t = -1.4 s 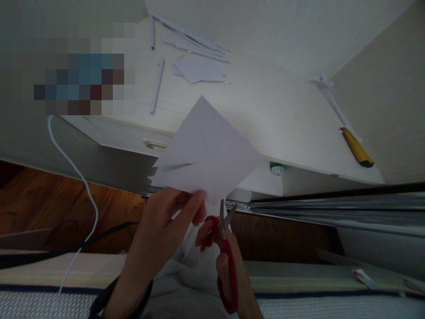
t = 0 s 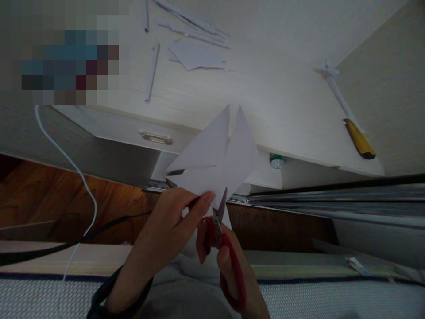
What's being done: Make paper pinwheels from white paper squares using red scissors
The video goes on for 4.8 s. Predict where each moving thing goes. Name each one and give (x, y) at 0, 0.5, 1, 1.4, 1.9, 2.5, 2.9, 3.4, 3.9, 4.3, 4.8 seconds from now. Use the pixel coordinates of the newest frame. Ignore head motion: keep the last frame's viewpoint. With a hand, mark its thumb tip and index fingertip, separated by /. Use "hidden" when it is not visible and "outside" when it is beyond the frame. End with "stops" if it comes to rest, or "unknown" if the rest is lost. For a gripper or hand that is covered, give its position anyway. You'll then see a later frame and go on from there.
right hand: (220, 248)/(190, 240) (220, 249)/(189, 240) (220, 249)/(188, 241) (220, 249)/(190, 242) (222, 249)/(194, 246) (223, 251)/(198, 253) (222, 247)/(197, 259) (222, 247)/(196, 261) (222, 245)/(199, 262) (219, 242)/(204, 263) (216, 243)/(207, 266)

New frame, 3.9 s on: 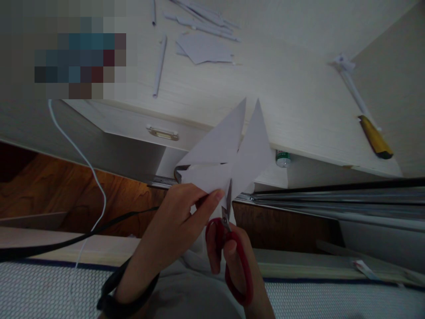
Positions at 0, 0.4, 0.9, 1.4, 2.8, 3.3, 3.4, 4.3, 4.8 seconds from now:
white paper square: (231, 162) (231, 161) (230, 162) (223, 162) (235, 173) (235, 170) (234, 170) (233, 180) (232, 180)
red-handled scissors: (227, 233) (227, 233) (227, 233) (228, 235) (235, 236) stops
left hand: (215, 193)/(202, 224) (218, 193)/(204, 224) (216, 193)/(202, 224) (217, 194)/(208, 215) (225, 201)/(216, 226) (221, 201)/(214, 220) (220, 201)/(214, 219) (224, 202)/(220, 221) (217, 200)/(217, 199)
right hand: (232, 241)/(206, 257) (229, 238)/(211, 258) (225, 238)/(214, 261) (225, 241)/(217, 257) (238, 239)/(213, 252) (238, 240)/(213, 253) (236, 239)/(212, 251) (233, 245)/(204, 239) (230, 244)/(208, 249)

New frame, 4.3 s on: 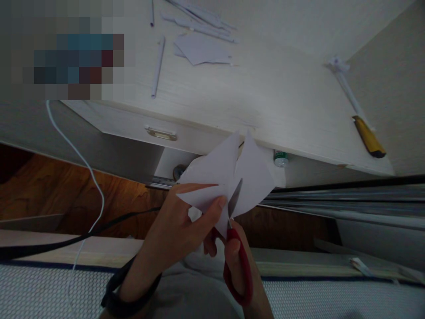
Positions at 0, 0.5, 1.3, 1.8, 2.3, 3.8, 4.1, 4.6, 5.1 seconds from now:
white paper square: (230, 179) (229, 179) (223, 179) (222, 178) (220, 179) (235, 190) (244, 187) (230, 170) (210, 148)
red-handled scissors: (232, 236) (231, 235) (231, 236) (231, 238) (228, 238) (277, 217) (280, 226) (268, 214) (226, 235)
left hand: (222, 200)/(218, 219) (215, 199)/(215, 197) (214, 188)/(214, 189) (215, 188)/(212, 204) (215, 187)/(212, 204) (207, 210)/(215, 217) (229, 209)/(233, 206) (217, 191)/(209, 210) (201, 182)/(197, 204)
right hand: (231, 242)/(203, 238) (228, 241)/(206, 247) (223, 244)/(204, 239) (229, 243)/(209, 259) (226, 243)/(208, 262) (247, 206)/(242, 197) (251, 206)/(256, 190) (246, 206)/(238, 206) (228, 247)/(204, 242)

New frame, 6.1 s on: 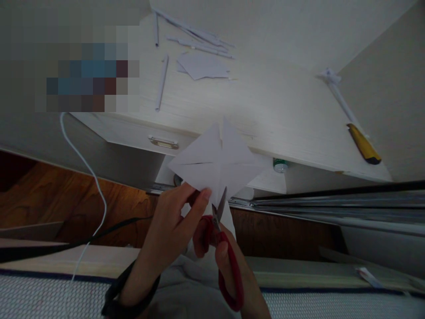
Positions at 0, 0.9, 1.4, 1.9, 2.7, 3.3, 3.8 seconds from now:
right hand: (219, 244)/(195, 245) (224, 241)/(195, 244) (223, 238)/(199, 251) (222, 237)/(203, 256) (223, 236)/(206, 257) (218, 240)/(207, 258) (216, 237)/(206, 257)

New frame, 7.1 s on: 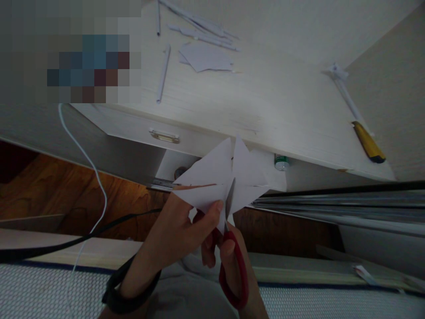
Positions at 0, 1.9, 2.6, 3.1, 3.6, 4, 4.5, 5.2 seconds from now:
white paper square: (227, 180) (199, 171) (228, 194) (247, 207) (220, 191) (196, 176) (206, 174) (219, 189)
red-handled scissors: (227, 235) (224, 243) (294, 172) (301, 124) (279, 120) (289, 119) stops
left hand: (215, 201)/(214, 214) (196, 179)/(196, 182) unknown
right hand: (226, 240)/(206, 251) (215, 245)/(215, 258) (282, 172)/(281, 166) (304, 128)/(306, 121) (285, 124)/(282, 118) (280, 133)/(265, 132) (274, 175)/(247, 175) (253, 180)/(257, 176)

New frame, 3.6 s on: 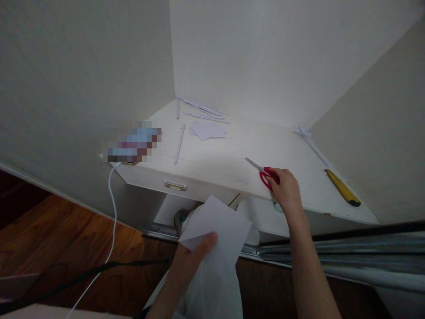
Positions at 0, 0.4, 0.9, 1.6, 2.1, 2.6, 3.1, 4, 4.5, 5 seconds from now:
white paper square: (219, 237) (201, 224) (209, 222) (218, 235) (223, 242) (227, 241) (230, 253) (227, 249) (224, 244) (224, 250)
right hand: (268, 176)/(266, 170) (258, 190)/(250, 187) (251, 225)/(236, 224) (242, 227)/(244, 224) (249, 220)/(248, 212) (249, 220)/(249, 223) (234, 236)/(235, 241) (230, 236)/(229, 240) (223, 239)/(230, 240) (226, 235)/(228, 240)

